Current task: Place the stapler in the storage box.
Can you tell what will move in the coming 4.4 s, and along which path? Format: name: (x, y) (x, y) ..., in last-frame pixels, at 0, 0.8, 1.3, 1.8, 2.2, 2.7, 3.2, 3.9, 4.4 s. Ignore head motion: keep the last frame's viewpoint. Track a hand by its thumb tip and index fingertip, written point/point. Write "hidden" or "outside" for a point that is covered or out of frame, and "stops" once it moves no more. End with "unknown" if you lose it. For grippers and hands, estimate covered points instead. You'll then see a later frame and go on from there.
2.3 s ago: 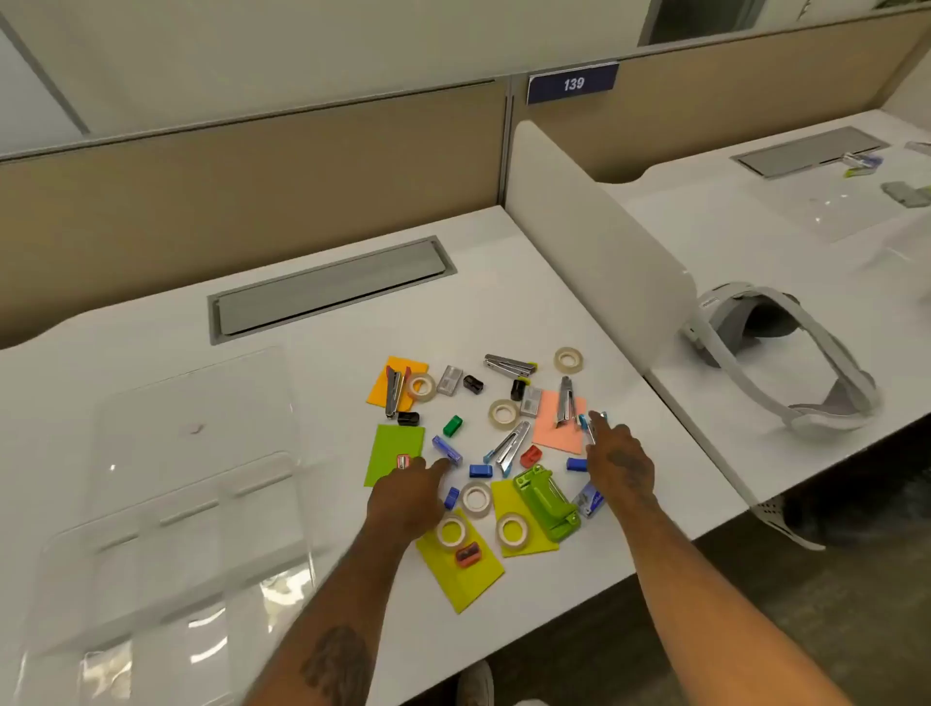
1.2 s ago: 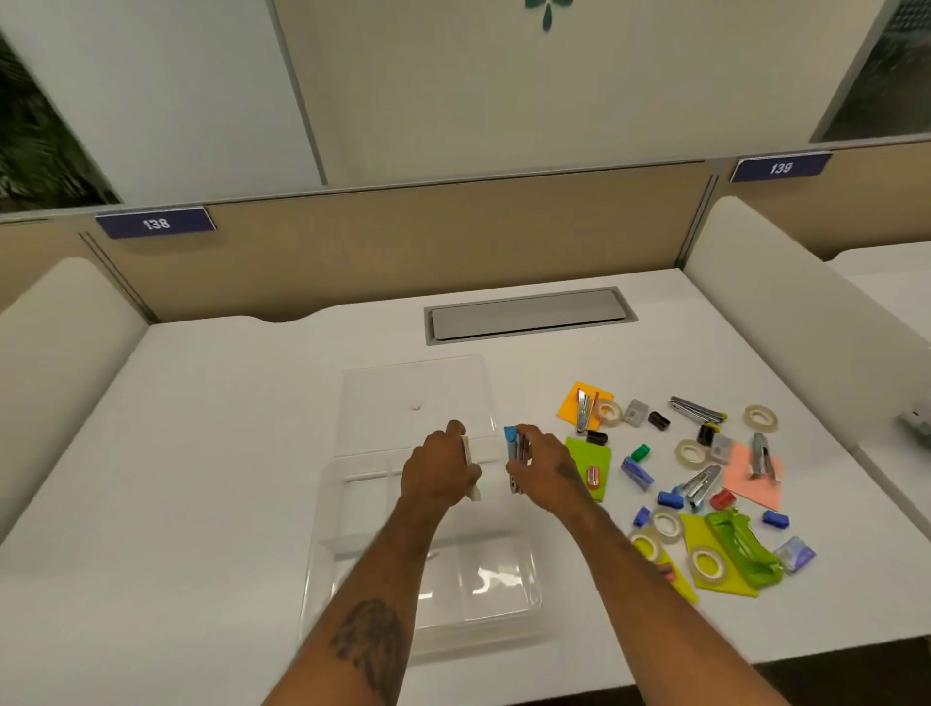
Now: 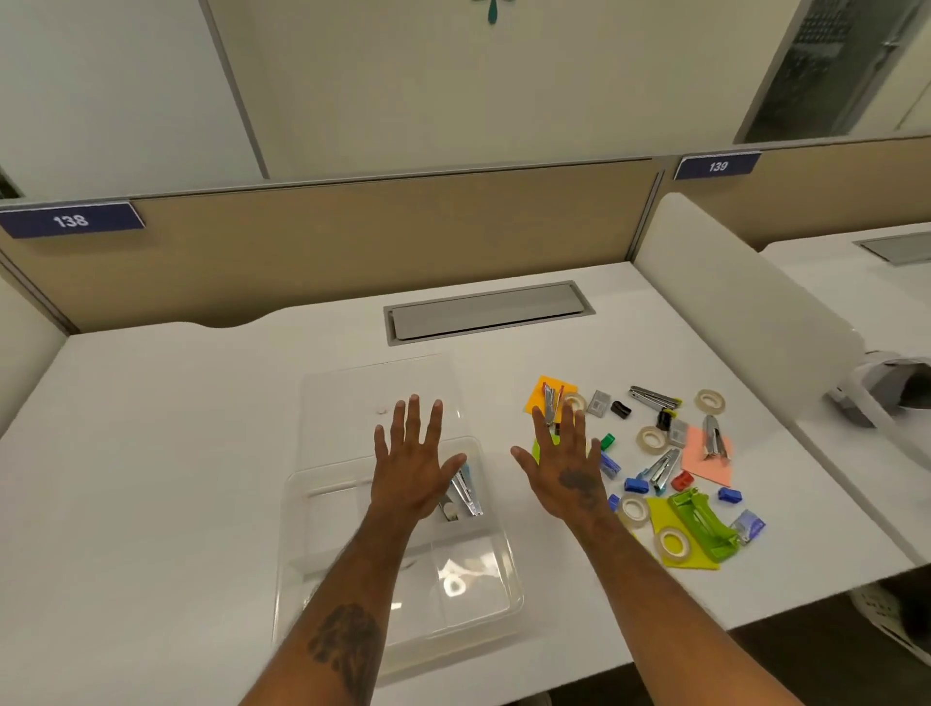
pink and silver stapler: (550, 402) (550, 402) (554, 397) (556, 396) (542, 394) (523, 391) (502, 388) (441, 468) (435, 476)
blue and silver stapler: (660, 469) (660, 469) (641, 477) (640, 481) (644, 489) (612, 453) (578, 415) (472, 461) (461, 485)
left hand: (460, 452)/(432, 401) (579, 451)/(554, 405) (580, 419)/(556, 384) (565, 408)/(552, 388) (562, 402)/(553, 384) (551, 411)/(545, 390) (512, 401)/(502, 378) (456, 484)/(441, 463) (441, 447)/(410, 405)
right hand: (521, 444)/(541, 410) (650, 472)/(674, 457) (649, 450)/(677, 443) (657, 451)/(679, 437) (655, 459)/(675, 439) (655, 461)/(671, 431) (574, 424)/(586, 400) (464, 462)/(466, 433) (503, 434)/(516, 406)

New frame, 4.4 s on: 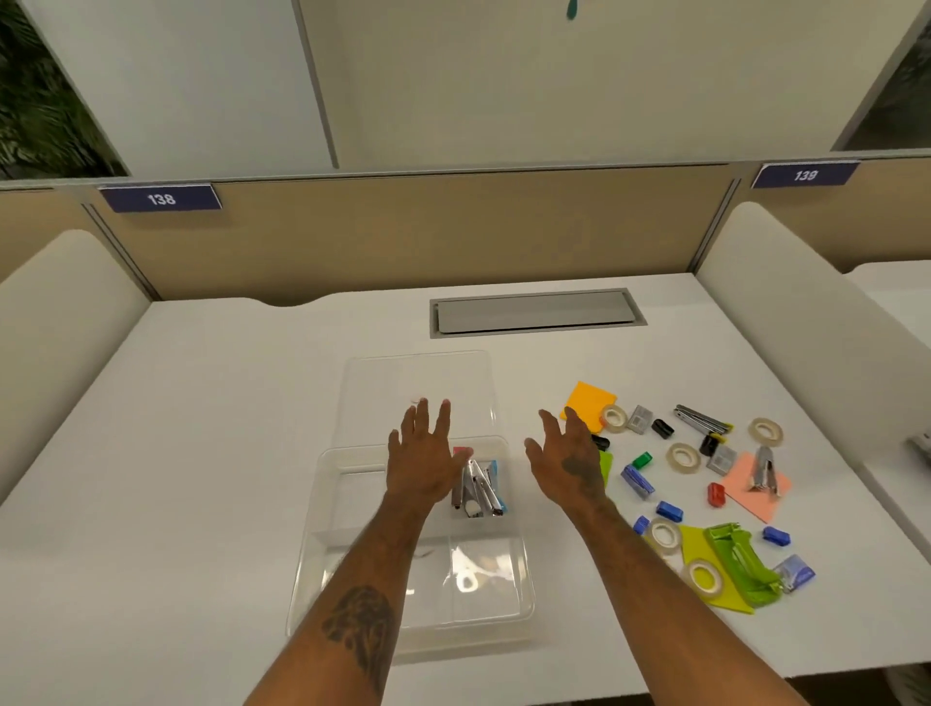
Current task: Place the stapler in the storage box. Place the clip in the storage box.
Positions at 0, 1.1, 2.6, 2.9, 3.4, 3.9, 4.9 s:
yellow and silver stapler: (703, 421) (703, 421) (614, 384) (511, 407) (465, 459) (466, 466) (468, 481)
grey and silver stapler: (764, 470) (764, 467) (673, 430) (573, 429) (491, 449) (493, 459) (496, 479)
left hand: (468, 443)/(442, 398) (680, 423)/(689, 385) (619, 391)/(613, 375) (518, 421)/(510, 399) (473, 474)/(457, 460) (502, 441)/(490, 405) (587, 495)/(598, 480)
right hand: (531, 438)/(548, 411) (753, 471)/(779, 452) (670, 438)/(680, 407) (567, 441)/(577, 409) (481, 456)/(489, 426) (558, 464)/(569, 440) (639, 510)/(636, 500)

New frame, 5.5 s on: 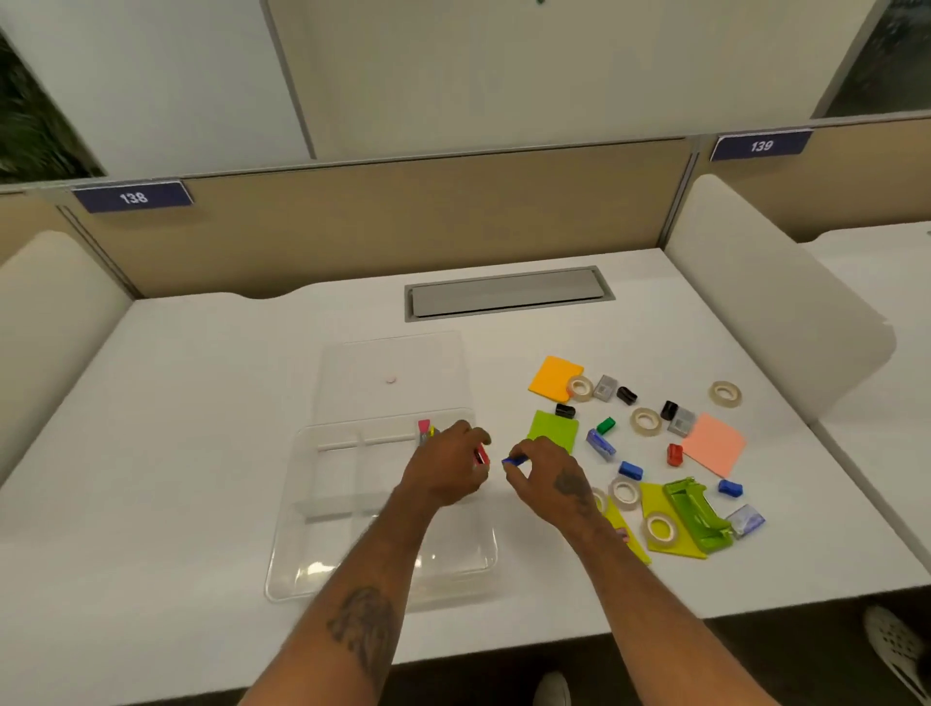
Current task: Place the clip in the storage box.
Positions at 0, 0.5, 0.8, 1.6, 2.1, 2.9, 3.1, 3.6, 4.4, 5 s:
red sharpener-like clip: (480, 456) (449, 528) stops
blue sharpener-like clip: (514, 461) (448, 505) stops
red sharpener-like clip: (623, 536) (623, 536) hidden hidden (576, 487) (437, 520) (437, 524) (438, 534) (439, 549) (439, 549)
blue sharpener-like clip: (630, 470) (630, 470) (630, 470) (626, 470) (623, 467) (465, 483) (463, 511) stops
red sharpener-like clip: (675, 454) (675, 454) (675, 454) (675, 454) (675, 454) (675, 454) (675, 454) (675, 454) (670, 455) (592, 455)
blue sharpener-like clip: (729, 488) (729, 488) (729, 488) (729, 488) (729, 488) (729, 488) (729, 488) (729, 488) (726, 489) (761, 478)
left hand: (486, 463)/(487, 440) (456, 532)/(455, 488) (516, 520)/(513, 477) (625, 544)/(616, 529) (586, 489)/(575, 481) (446, 529)/(444, 510) (452, 532)/(446, 508) (559, 496)/(556, 470) (683, 459)/(670, 437) (678, 451)/(676, 446)
right hand: (508, 464)/(514, 458) (480, 508)/(484, 476) (561, 503)/(564, 478) (649, 468)/(633, 449) (642, 470)/(629, 456) (475, 488)/(468, 472) (490, 478)/(482, 461) (650, 488)/(644, 473) (725, 490)/(720, 476) (762, 476)/(759, 469)

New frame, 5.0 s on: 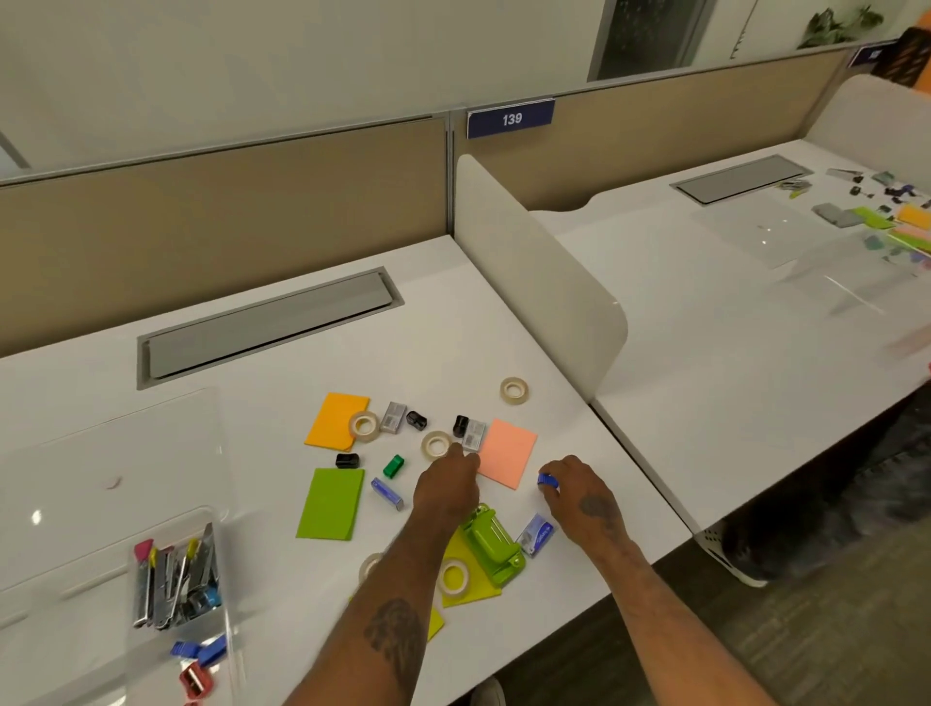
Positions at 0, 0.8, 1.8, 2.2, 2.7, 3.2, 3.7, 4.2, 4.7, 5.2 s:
red sharpener-like clip: (379, 509) (232, 563) outside stops
blue sharpener-like clip: (547, 480) (270, 556) outside outside outside outside outside outside hidden hidden
black sharpener-like clip: (348, 460) (348, 460) (348, 460) (348, 460) (353, 460) (358, 459) (274, 498) (123, 668) outside outside
green sharpener-like clip: (393, 466) (393, 466) (393, 466) (393, 466) (392, 470) (413, 443) (335, 481) (213, 616) (210, 704) (210, 704)
left hand: (467, 477)/(468, 468) (203, 598)/(207, 569) (210, 650)/(202, 592) (320, 524)/(308, 485) (350, 469)/(351, 443) (342, 470)/(351, 458) (272, 508)/(273, 484) (123, 679)/(127, 673) outside/(146, 683) (212, 649)/(205, 588)
right hand: (546, 480)/(545, 470) (261, 562)/(269, 540) (288, 582)/(298, 559) (401, 481)/(395, 467) (410, 468)/(385, 452) (417, 442)/(412, 433) (337, 491)/(326, 459) (191, 639)/(198, 613) (182, 662)/(189, 626) (283, 597)/(287, 566)

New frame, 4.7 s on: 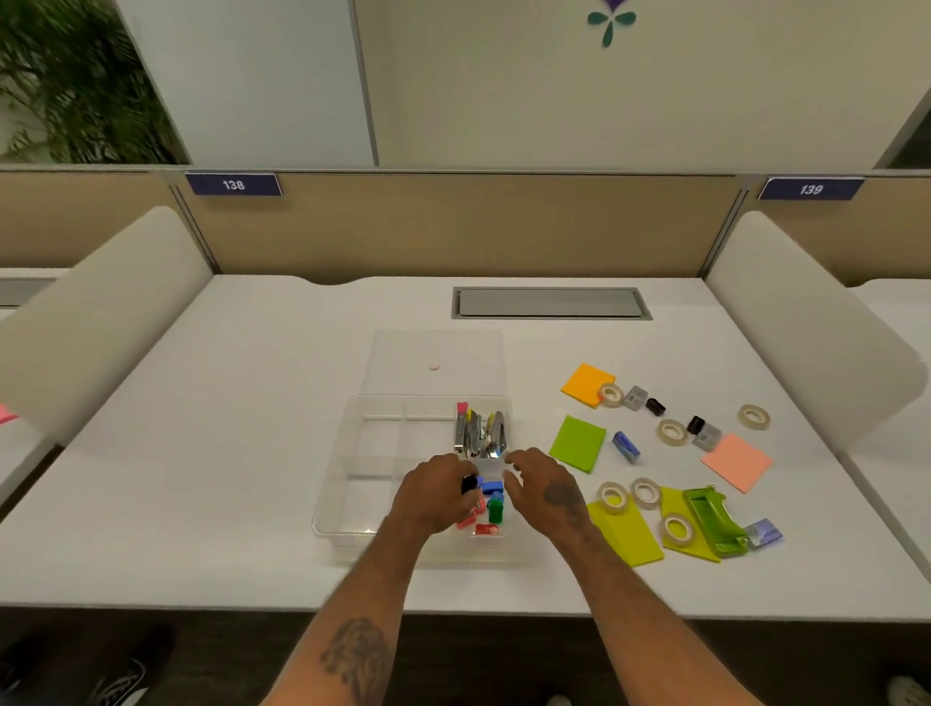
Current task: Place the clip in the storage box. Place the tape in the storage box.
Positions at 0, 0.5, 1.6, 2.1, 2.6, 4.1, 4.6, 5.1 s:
black sharpener-like clip: (468, 482) (484, 517) hidden hidden hidden hidden hidden hidden
black sharpener-like clip: (655, 406) (655, 406) (658, 409) (657, 419) (619, 398) hidden hidden hidden
black sharpener-like clip: (695, 425) (695, 425) (692, 424) (695, 414) (653, 402) hidden hidden hidden
roll of clear tape: (676, 530) (676, 530) (676, 530) (676, 530) (676, 530) (676, 530) (662, 516) (648, 503)
left hand: (480, 489)/(477, 475) (524, 472)/(520, 437) (642, 403)/(657, 387) (651, 407)/(662, 404) (623, 395)/(624, 388) (505, 486)/(496, 443) (602, 503)/(594, 462) (633, 520)/(627, 472)
right hand: (507, 470)/(507, 454) (569, 465)/(571, 450) (698, 420)/(689, 408) (698, 411)/(698, 406) (652, 405)/(654, 402) (538, 483)/(541, 465) (656, 527)/(664, 501) (671, 534)/(664, 508)

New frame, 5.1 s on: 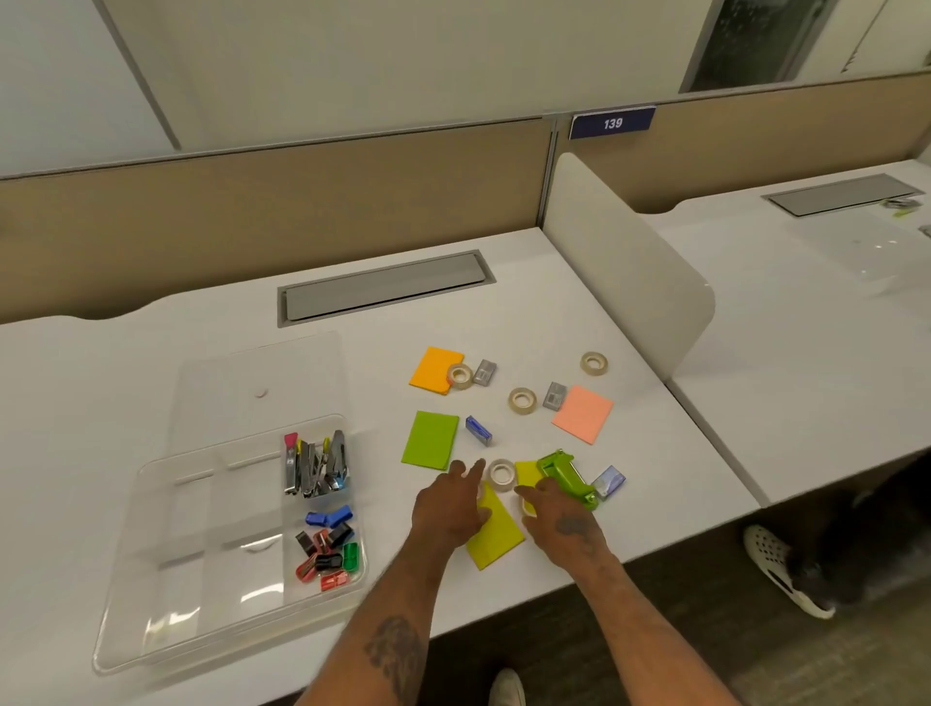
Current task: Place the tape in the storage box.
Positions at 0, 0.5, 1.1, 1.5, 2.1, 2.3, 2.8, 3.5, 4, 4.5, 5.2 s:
roll of clear tape: (458, 477) (446, 465) (221, 543) (204, 563) (262, 569) (262, 569) (262, 569) (262, 569) (262, 569) (262, 569) hidden
roll of clear tape: (503, 485) (487, 477) (279, 551) (253, 571) (266, 588) (266, 588) (266, 588) (266, 588) (266, 588) (266, 588) hidden
roll of clear tape: (502, 473) (502, 473) (502, 473) (502, 473) (502, 473) (502, 473) (502, 473) (503, 474) (504, 475) (391, 473) (194, 566)
roll of clear tape: (522, 400) (522, 400) (522, 400) (522, 400) (522, 400) (522, 400) (522, 400) (518, 401) (514, 404) (424, 417) (242, 546)
left hand: (490, 509)/(479, 459) (452, 478)/(442, 448) (219, 567)/(211, 523) (192, 592)/(190, 541) (244, 558)/(238, 504) (298, 534)/(294, 486) (456, 486)/(450, 454) (518, 483)/(521, 441) (500, 478)/(503, 463) (399, 482)/(393, 446) (202, 581)/(197, 530)
right hand: (526, 512)/(519, 485) (478, 486)/(484, 452) (255, 580)/(264, 534) (219, 604)/(231, 541) (315, 549)/(324, 504) (384, 526)/(392, 486) (510, 453)/(510, 423) (524, 413)/(516, 389) (520, 409)/(514, 390) (417, 434)/(421, 397) (225, 573)/(232, 509)

